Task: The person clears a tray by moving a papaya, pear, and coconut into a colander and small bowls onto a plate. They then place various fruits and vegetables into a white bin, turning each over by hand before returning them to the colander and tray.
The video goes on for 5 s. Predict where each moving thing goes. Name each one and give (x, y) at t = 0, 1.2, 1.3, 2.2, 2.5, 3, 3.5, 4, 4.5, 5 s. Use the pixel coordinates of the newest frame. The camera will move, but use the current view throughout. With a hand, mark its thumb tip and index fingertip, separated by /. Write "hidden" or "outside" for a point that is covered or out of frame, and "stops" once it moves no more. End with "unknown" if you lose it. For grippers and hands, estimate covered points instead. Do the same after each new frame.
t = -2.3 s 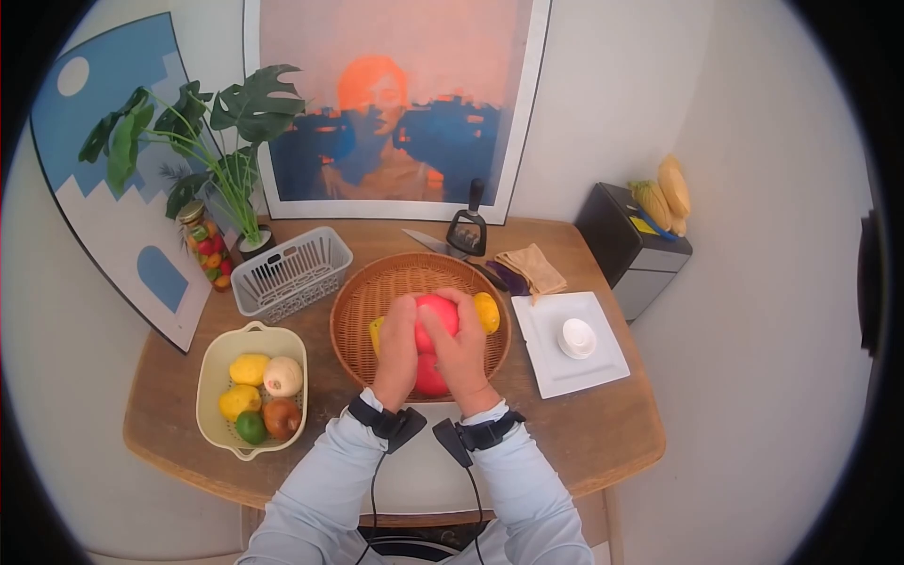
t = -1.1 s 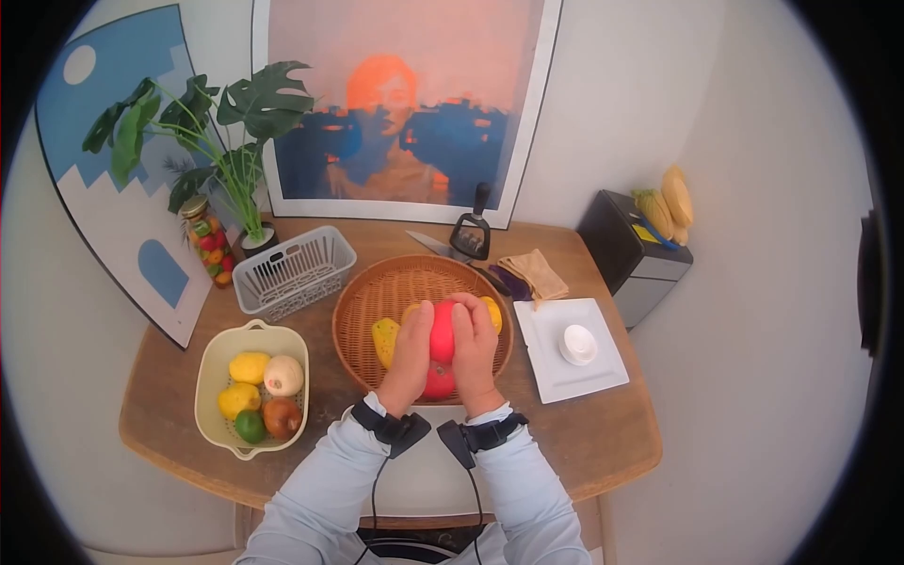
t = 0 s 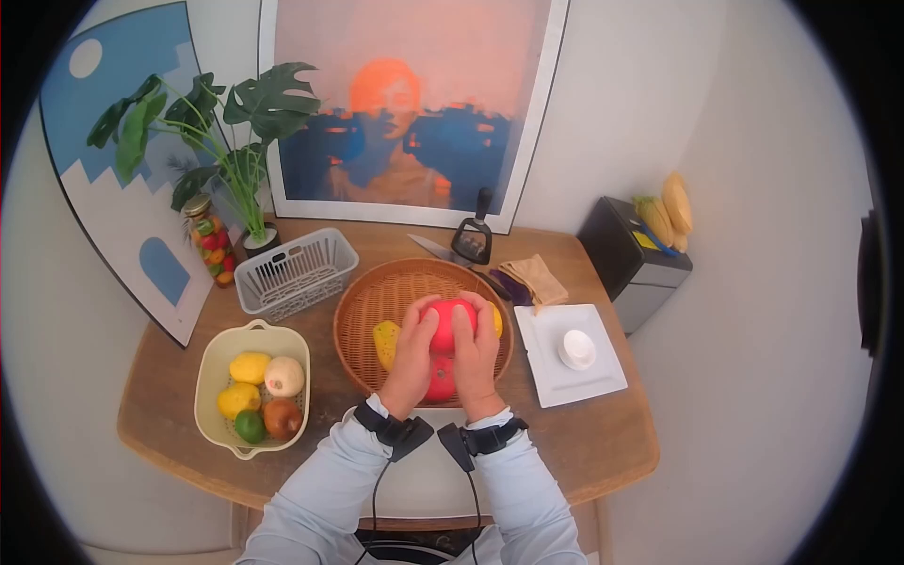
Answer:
left hand: (426, 310)/(439, 300) (412, 303)/(439, 302) (414, 302)/(441, 303) (413, 306)/(443, 306) (417, 303)/(444, 303) (418, 303)/(453, 311) (416, 301)/(449, 305) (427, 308)/(458, 316) (427, 311)/(446, 306) (468, 332)/(452, 295)
right hand: (461, 312)/(460, 300) (435, 321)/(448, 304) (436, 324)/(449, 306) (446, 321)/(457, 300) (426, 332)/(438, 303) (440, 324)/(452, 298) (446, 323)/(448, 299) (465, 312)/(465, 297) (452, 317)/(459, 297) (466, 312)/(464, 298)

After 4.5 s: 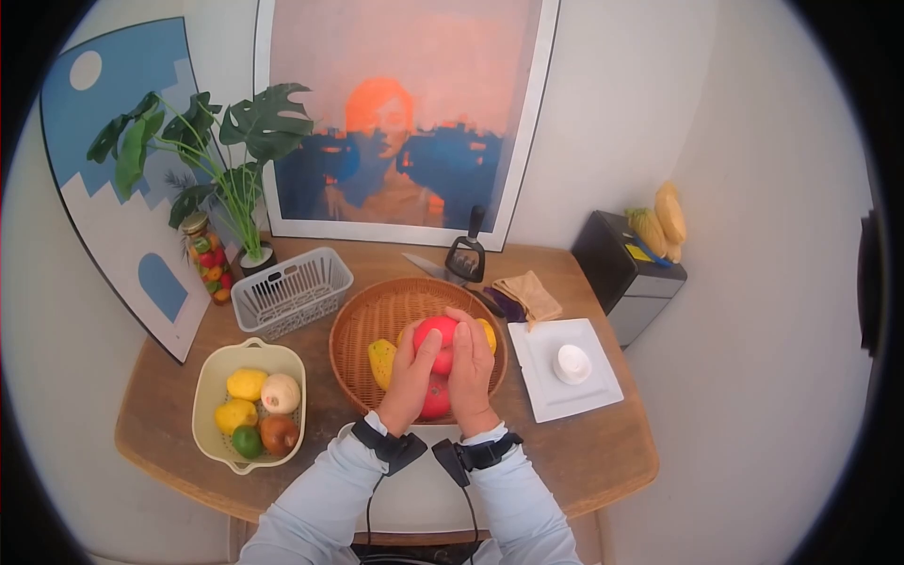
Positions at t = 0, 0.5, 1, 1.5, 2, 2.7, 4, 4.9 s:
left hand: (419, 329)/(438, 324) (459, 350)/(444, 313) (426, 329)/(440, 325) (411, 325)/(428, 321) (410, 324)/(438, 334) (437, 337)/(434, 313) (420, 329)/(441, 321) (432, 330)/(448, 335)
right hand: (444, 335)/(450, 315) (458, 330)/(456, 316) (439, 337)/(449, 317) (424, 340)/(436, 319) (433, 335)/(441, 314) (445, 333)/(446, 315) (436, 338)/(446, 317) (445, 341)/(447, 326)

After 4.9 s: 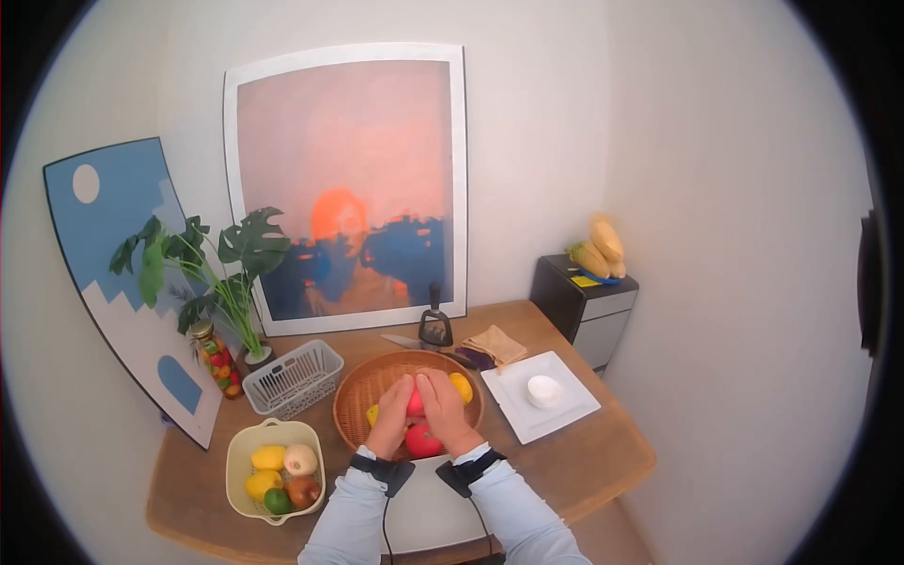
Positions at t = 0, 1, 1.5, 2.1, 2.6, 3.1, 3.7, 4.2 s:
round red fruit: (417, 397) (435, 503) (444, 514) (433, 490) (437, 513) (451, 418) (438, 416) (438, 416)
green lime: (277, 501) (277, 501) (277, 501) (277, 501) (277, 501) (277, 501) (276, 505) (335, 484)
left hand: (407, 380)/(421, 383) (432, 519)/(427, 502) (418, 506)/(410, 499) (418, 509)/(412, 501) (432, 521)/(427, 513) (437, 474)/(432, 467) (286, 502)/(270, 490) (333, 489)/(329, 469)
right hand: (417, 385)/(418, 375) (446, 514)/(436, 496) (435, 515)/(437, 493) (435, 500)/(434, 479) (433, 531)/(427, 509) (454, 414)/(467, 405) (437, 449)/(443, 441) (429, 489)/(426, 468)

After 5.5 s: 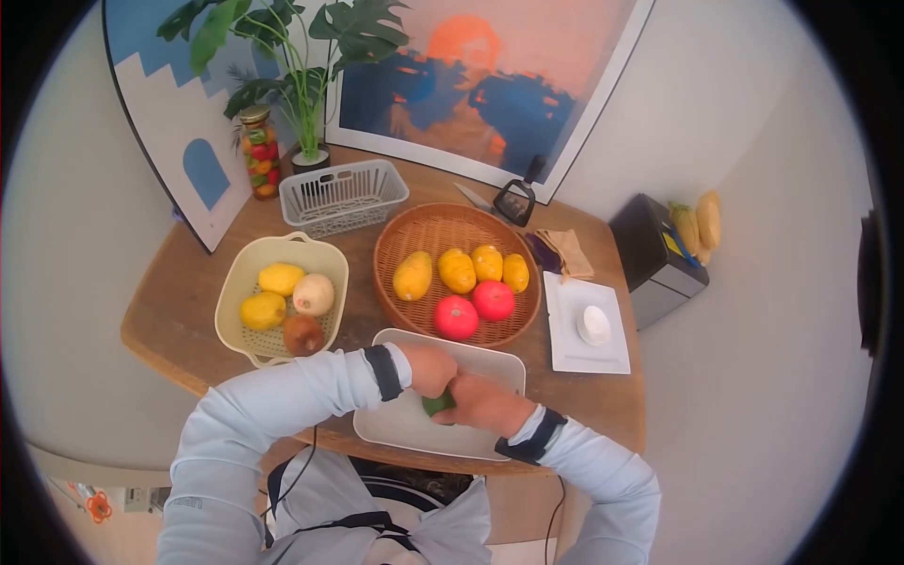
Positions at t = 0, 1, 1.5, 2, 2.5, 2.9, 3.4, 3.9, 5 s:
green lime: (439, 400) (424, 381) (430, 378) (464, 334) (509, 272) (486, 263) (489, 266) (496, 266) (486, 261)
left hand: (433, 388)/(432, 386) (417, 374)/(419, 370) (411, 372)/(410, 369) (416, 380)/(407, 372) (498, 230)/(490, 263) (489, 232)/(489, 250) (480, 234)/(492, 258) (487, 234)/(502, 262) (473, 225)/(502, 253)
right hand: (437, 416)/(439, 388) (427, 403)/(425, 370) (445, 393)/(445, 368) (460, 426)/(455, 405) (517, 239)/(504, 252) (500, 241)/(495, 247) (493, 246)/(497, 249) (492, 256)/(507, 244) (495, 255)/(502, 237)

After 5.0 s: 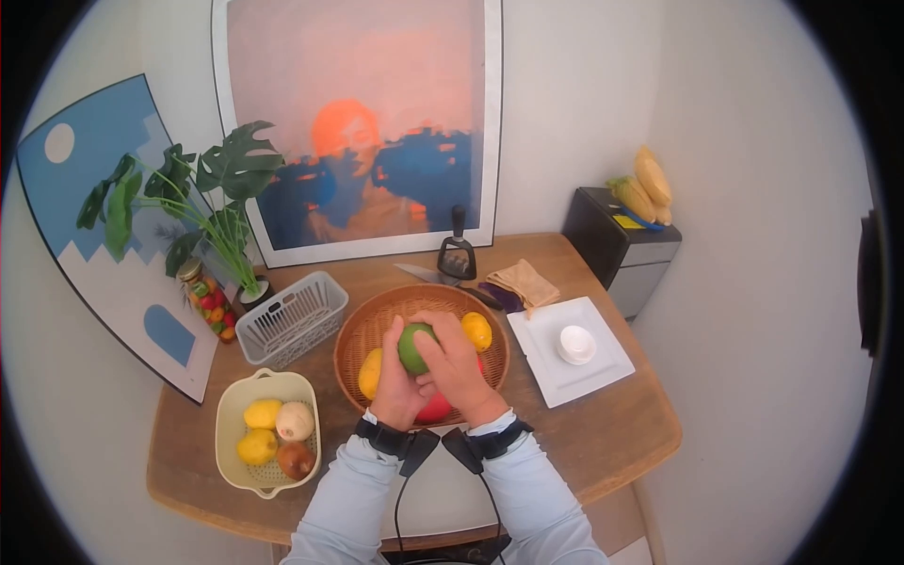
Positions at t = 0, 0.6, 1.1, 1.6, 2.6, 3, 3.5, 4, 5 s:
green lime: (417, 347) (427, 352) (424, 349) (425, 342) (422, 348) (420, 345) (411, 330) (440, 345) (430, 354)
left hand: (389, 320)/(428, 334) (401, 319)/(433, 340) (403, 324)/(427, 339) (402, 322)/(420, 330) (411, 327)/(415, 333) (424, 331)/(412, 327) (419, 326)/(414, 317) (450, 354)/(432, 318) (431, 333)/(430, 340)
right hand: (414, 344)/(418, 322) (427, 337)/(422, 325) (434, 330)/(420, 319) (422, 332)/(426, 320) (430, 329)/(428, 334) (433, 327)/(428, 333) (436, 324)/(437, 326) stops

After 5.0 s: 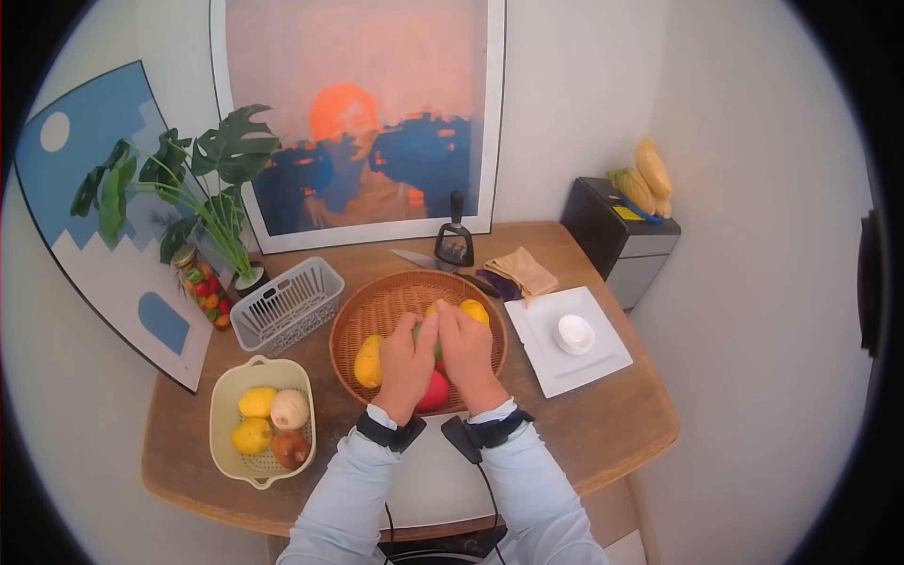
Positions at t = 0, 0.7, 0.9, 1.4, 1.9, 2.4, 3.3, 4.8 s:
left hand: (429, 319)/(428, 327) (439, 324)/(421, 313) (456, 332)/(428, 307) (435, 321)/(428, 314) (397, 308)/(419, 314) (398, 303)/(423, 314) (411, 310)/(436, 325) (408, 308)/(435, 336)
right hand: (432, 312)/(436, 319) (454, 299)/(430, 315) (467, 292)/(427, 314) (444, 312)/(439, 311) (421, 321)/(430, 308) (415, 324)/(432, 309) (432, 316)/(441, 307) (440, 311)/(446, 304)

